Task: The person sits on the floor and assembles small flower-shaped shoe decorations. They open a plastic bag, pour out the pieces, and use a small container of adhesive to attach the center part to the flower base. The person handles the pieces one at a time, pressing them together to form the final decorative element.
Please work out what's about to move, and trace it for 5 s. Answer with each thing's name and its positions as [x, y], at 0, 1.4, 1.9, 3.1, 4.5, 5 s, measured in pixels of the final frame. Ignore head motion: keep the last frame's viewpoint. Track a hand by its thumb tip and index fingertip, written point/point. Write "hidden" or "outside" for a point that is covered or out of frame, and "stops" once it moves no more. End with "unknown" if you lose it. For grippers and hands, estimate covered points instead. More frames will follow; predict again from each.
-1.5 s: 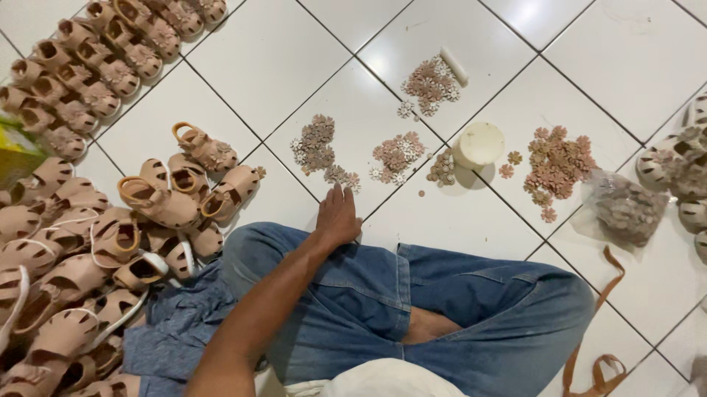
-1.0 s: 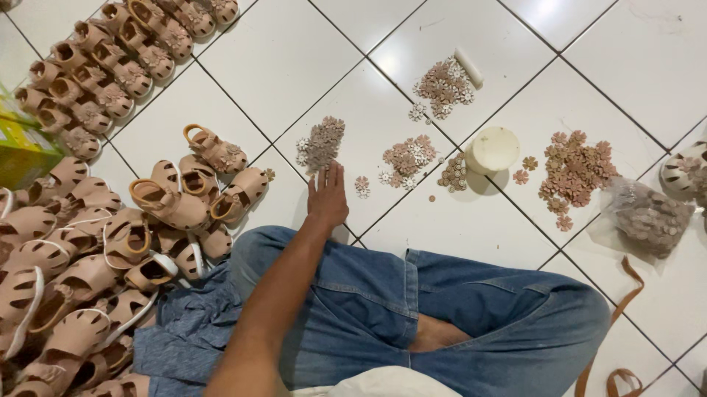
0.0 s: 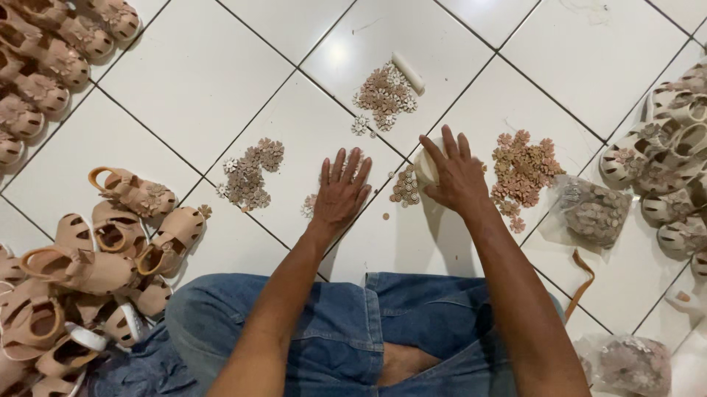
small cream glue container: [429, 170] [435, 199] [431, 195] [431, 195] [432, 216] [417, 219]
round cream lid: [435, 158] [526, 242] [546, 267] stops
left hand: [382, 176]/[380, 139] [445, 224]/[423, 159] [329, 194]/[328, 197] [369, 233]/[365, 219] [359, 215]/[365, 214] [361, 217]/[367, 218]
right hand: [418, 191]/[412, 125] [504, 233]/[528, 211] [539, 252]/[583, 227] [370, 231]/[373, 210] [424, 236]/[434, 213] [418, 244]/[429, 238]

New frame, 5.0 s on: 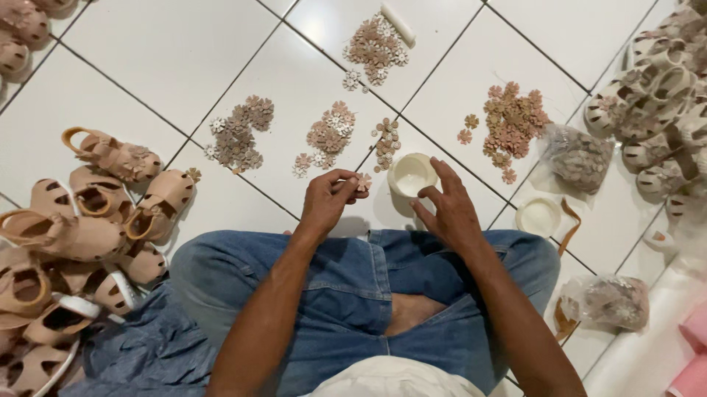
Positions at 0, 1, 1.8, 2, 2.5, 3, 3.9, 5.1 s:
small cream glue container: [412, 176] [408, 175] [428, 161] stops
right hand: [413, 203]/[423, 197] [406, 189]/[428, 146] [372, 194]/[372, 180] [372, 194]/[371, 178] [391, 190]/[405, 173] [388, 193]/[387, 177] [382, 178]/[395, 153] [366, 191]/[366, 173]

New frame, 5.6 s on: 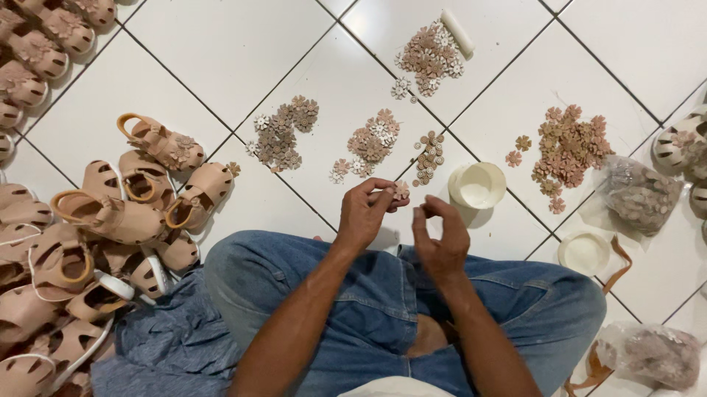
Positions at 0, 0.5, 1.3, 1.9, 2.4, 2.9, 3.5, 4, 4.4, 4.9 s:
pink flower cutout: [401, 191] [395, 186] [407, 192] [410, 197] [413, 200] [416, 205] [413, 210] [413, 208] [434, 180] [464, 122]
left hand: [392, 188]/[398, 188] [387, 183]/[394, 181] [399, 191]/[405, 190] [400, 193]/[407, 192] [403, 195]/[411, 195] [413, 214]/[411, 205] [409, 209]/[411, 208] [409, 209]/[410, 208] [411, 212]/[405, 186] [409, 211]/[407, 200]
right hand: [417, 207]/[429, 194] [425, 178]/[438, 156] [418, 197]/[434, 179] [412, 201]/[433, 178] [427, 199]/[446, 173] [425, 203]/[443, 177] [417, 207]/[436, 181] [420, 207]/[437, 182] [446, 175]/[466, 151] [492, 115]/[503, 92]

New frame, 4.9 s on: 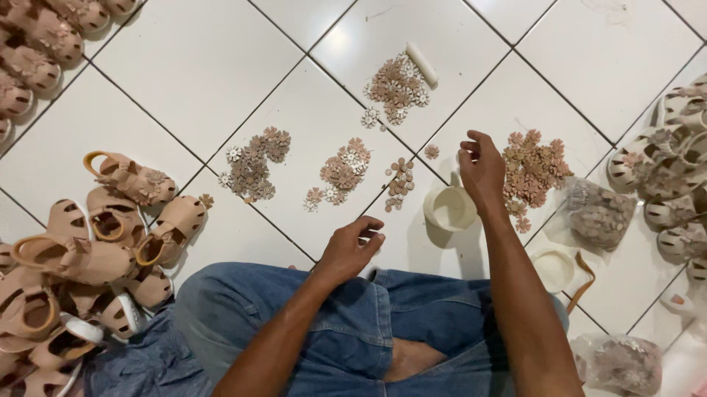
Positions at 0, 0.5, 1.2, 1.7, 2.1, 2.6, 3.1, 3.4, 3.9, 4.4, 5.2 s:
small cream glue container: [451, 210] [435, 223] [456, 225] [462, 214] stops
pink flower cutout: hidden hidden hidden hidden hidden hidden hidden [340, 180] [353, 207] [392, 238] [395, 240]
pile of small round flower centers: [399, 183] [402, 194] [406, 202] [390, 208] [385, 211] stops
left hand: [383, 236]/[382, 224] [413, 198]/[423, 166] [418, 215]/[440, 181] [400, 229]/[421, 197] [371, 210]/[363, 225] [350, 176]/[350, 163] [352, 174]/[349, 166] [346, 180]/[344, 178] [354, 198]/[353, 186] [382, 232]/[392, 225] [389, 234]/[396, 226]
right hand: [458, 141]/[467, 120] [407, 229]/[453, 180] [428, 225]/[478, 178] [434, 212]/[492, 173] [392, 215]/[412, 176] [400, 215]/[414, 187] [434, 221]/[455, 200] [431, 218]/[451, 203] [442, 227]/[451, 223] [395, 256]/[401, 245] [396, 259]/[404, 248]

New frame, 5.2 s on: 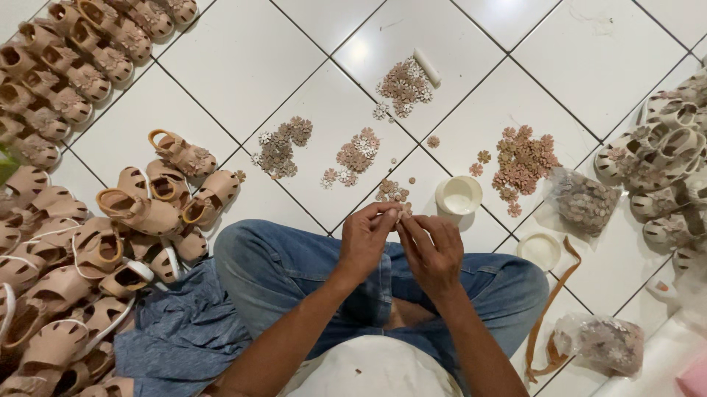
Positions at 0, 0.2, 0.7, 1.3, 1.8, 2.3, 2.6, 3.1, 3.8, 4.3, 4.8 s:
pink flower cutout: [400, 214] [395, 211] [375, 207] [383, 211] [399, 216] [400, 219] [402, 220] [409, 227] [406, 234] [399, 234] [427, 153]
small round flower center: hidden hidden hidden [411, 212] [403, 217] [403, 218] [406, 221] [411, 226] [407, 233] hidden hidden
left hand: [395, 210]/[402, 206] [387, 207]/[394, 207] [366, 204]/[374, 205] [374, 206]/[383, 206] [390, 213]/[399, 210] [396, 214]/[407, 213] [397, 216]/[409, 216] [405, 226]/[409, 220] [399, 233]/[404, 229] [400, 237]/[398, 213] [379, 218]/[376, 204]
right hand: [399, 229]/[406, 217] [417, 230]/[437, 219] [407, 198]/[414, 178] [412, 209]/[424, 192] [407, 221]/[424, 200] [406, 226]/[424, 206] [406, 230]/[420, 210] [427, 227]/[443, 203] [427, 226]/[432, 205] [404, 231]/[412, 205] [430, 144]/[437, 127]

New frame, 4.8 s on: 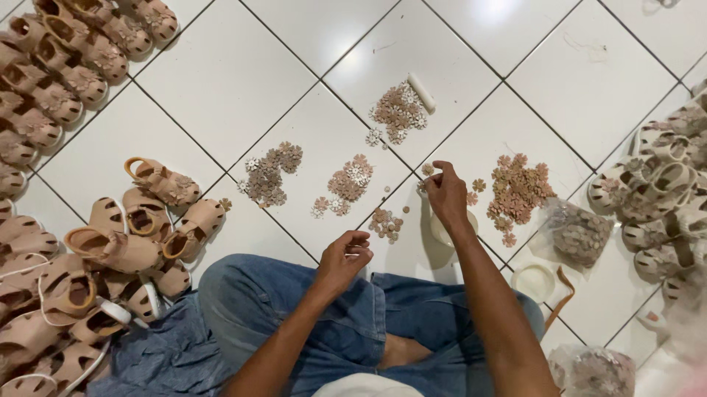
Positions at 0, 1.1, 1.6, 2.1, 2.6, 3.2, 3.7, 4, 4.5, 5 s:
pink flower cutout: hidden [322, 201] [342, 206] [369, 222] [396, 248] [399, 249] [399, 251] [385, 241] [354, 238] [359, 240]
left hand: [373, 250]/[370, 233] [320, 193]/[316, 191] [340, 206]/[337, 202] [362, 220]/[368, 215] [390, 249]/[394, 241] [391, 244]/[401, 241] [391, 243]/[399, 240] [373, 235]/[383, 238] [342, 234]/[352, 234] [350, 237]/[359, 238]
right hand: [426, 173]/[432, 155] [436, 235]/[450, 219] [427, 236]/[444, 224] [437, 244]/[444, 241] [402, 247]/[417, 219] [401, 263]/[401, 251] [401, 262]/[409, 254] [427, 251]/[448, 234] [400, 200]/[408, 180] [397, 204]/[402, 188]

